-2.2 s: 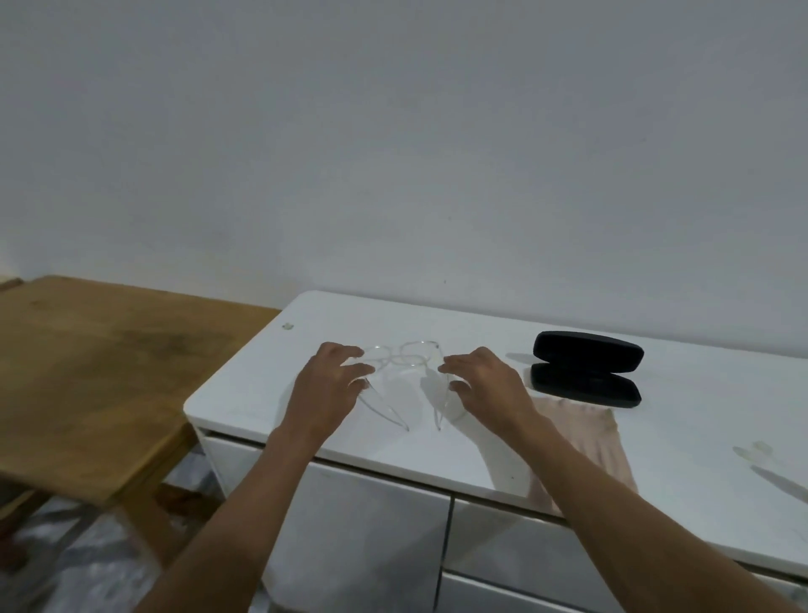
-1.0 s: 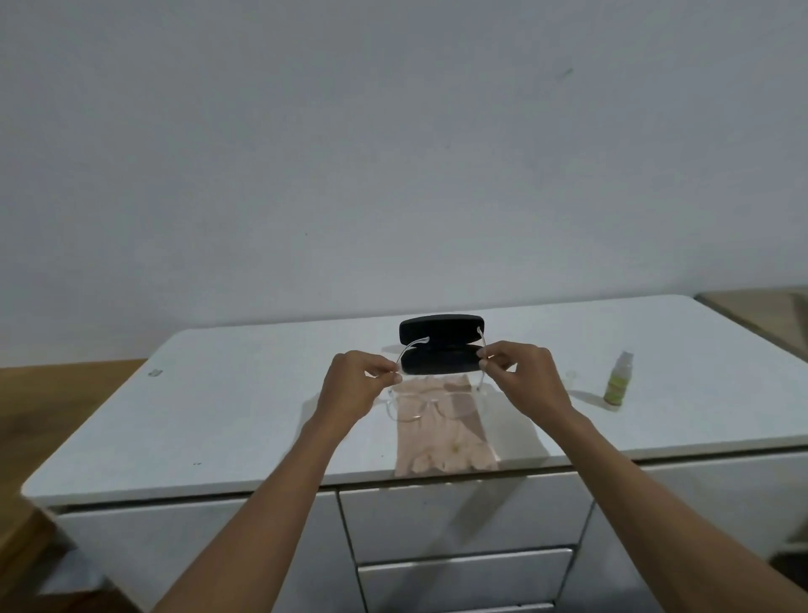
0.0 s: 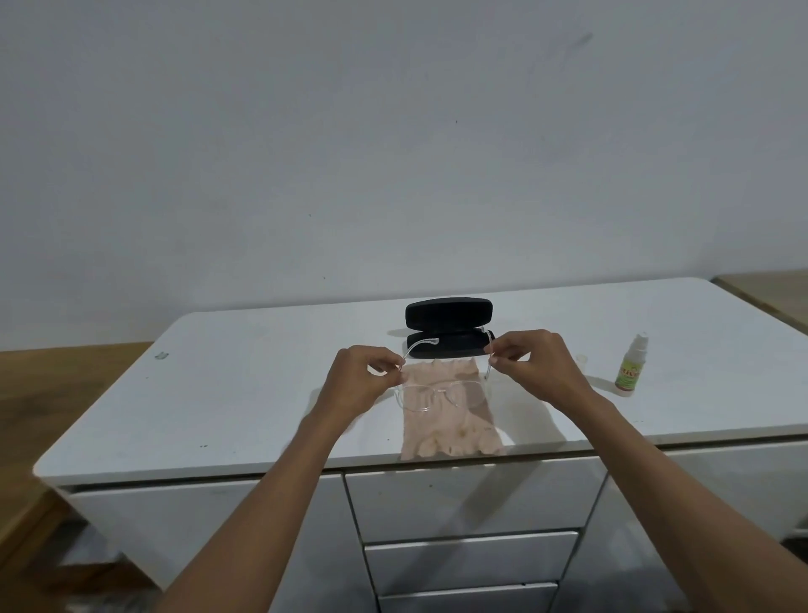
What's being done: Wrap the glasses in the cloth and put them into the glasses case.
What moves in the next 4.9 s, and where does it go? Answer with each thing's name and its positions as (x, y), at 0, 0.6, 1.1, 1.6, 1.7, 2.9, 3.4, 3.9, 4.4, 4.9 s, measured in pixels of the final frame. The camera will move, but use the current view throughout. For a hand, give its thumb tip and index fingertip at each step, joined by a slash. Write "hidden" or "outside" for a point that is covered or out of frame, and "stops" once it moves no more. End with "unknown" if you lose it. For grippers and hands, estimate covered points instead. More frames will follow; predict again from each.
peach cleaning cloth: (448, 411) (448, 411) (447, 411) (450, 409) (449, 410) (450, 423) (445, 431) (446, 409) (440, 387) (444, 396)
left hand: (405, 379)/(403, 366) (400, 367)/(404, 361) (411, 374)/(409, 372) (396, 367)/(409, 362) (395, 368)/(409, 363) (404, 427)/(408, 415) (415, 461)/(417, 446) (411, 408)/(414, 408) (402, 382)/(415, 381) (410, 373)/(402, 379)
right hand: (496, 361)/(489, 357) (487, 355)/(479, 352) (468, 375)/(469, 368) (489, 361)/(467, 358) (490, 365)/(468, 365) (502, 411)/(501, 411) (477, 448)/(479, 442) (485, 397)/(481, 403) (479, 371)/(470, 367) (487, 379)/(481, 373)

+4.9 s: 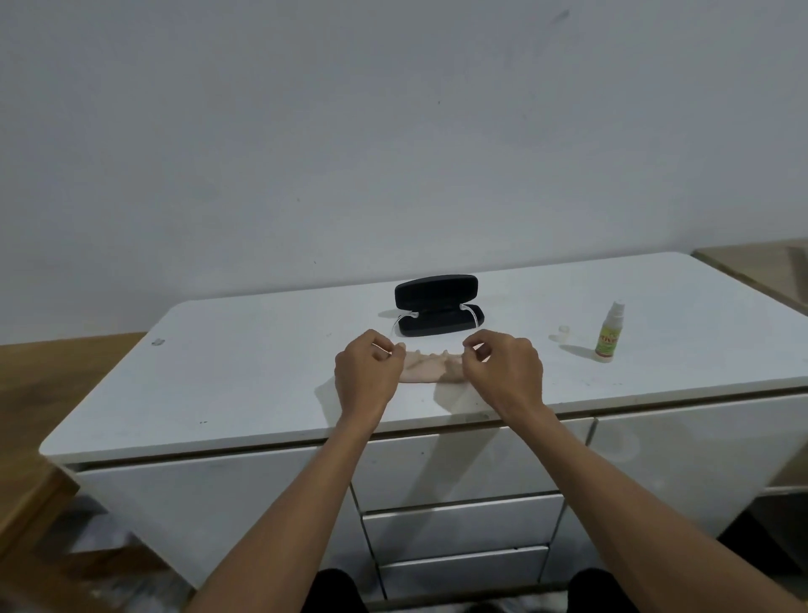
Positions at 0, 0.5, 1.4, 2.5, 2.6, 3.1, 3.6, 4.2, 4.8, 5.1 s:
clear-framed glasses: (436, 356) (434, 355) (433, 362) (432, 353) (434, 339) (435, 299) (439, 312) stops
peach cleaning cloth: (433, 367) (433, 368) (429, 368) (431, 360) (432, 346) (434, 302) (437, 318) stops
left hand: (399, 346)/(392, 352) (393, 346)/(398, 335) (397, 343)/(399, 326) (413, 374)/(421, 343) (412, 360)/(423, 329) (416, 316)/(424, 288) (413, 309)/(423, 304) (414, 311)/(421, 305) (419, 327)/(422, 326) (397, 273)/(393, 283)
right hand: (473, 349)/(467, 344) (476, 335)/(473, 329) (448, 359)/(445, 345) (457, 367)/(444, 339) (461, 354)/(446, 328) (459, 312)/(445, 287) (467, 306)/(452, 296) (472, 312)/(456, 302) (475, 326)/(471, 327) (477, 275)/(481, 272)

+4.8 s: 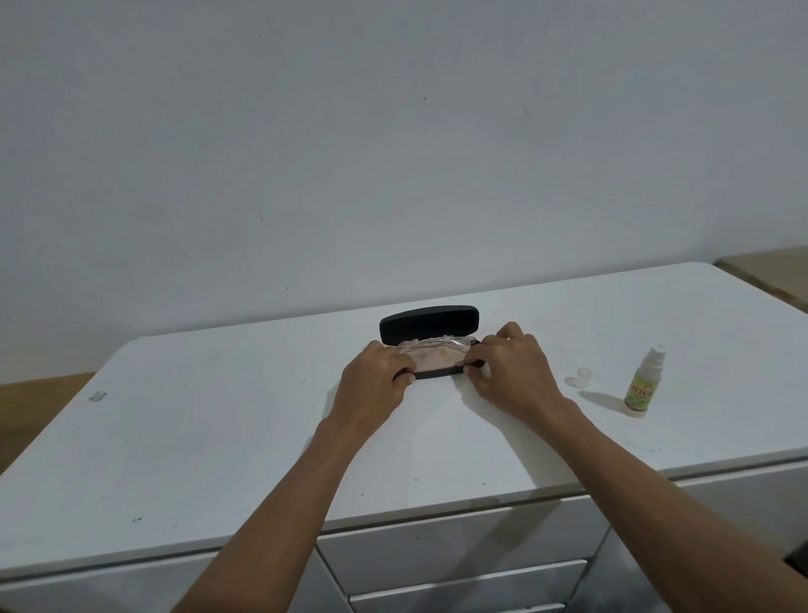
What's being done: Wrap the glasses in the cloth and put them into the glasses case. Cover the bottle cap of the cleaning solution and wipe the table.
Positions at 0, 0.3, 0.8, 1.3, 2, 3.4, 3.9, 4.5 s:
black glasses case: (432, 339) (432, 339) (432, 345) (435, 356) (424, 323) (417, 302) stops
small clear bottle cap: (583, 375) (583, 375) (583, 375) (583, 375) (583, 375) (583, 375) (583, 375) (628, 325)
left hand: (409, 372)/(413, 371) (380, 310)/(376, 321) (394, 323)/(394, 331) (401, 364)/(396, 352) (405, 340)/(391, 314) (502, 354)/(492, 329) (595, 394)/(587, 359) (633, 334)/(628, 320)
right hand: (477, 368)/(472, 369) (477, 308)/(481, 302) (469, 313)/(474, 320) (478, 348)/(475, 345) (446, 335)/(450, 310) (557, 294)/(550, 276) (651, 368)/(680, 356) (638, 380)/(649, 371)

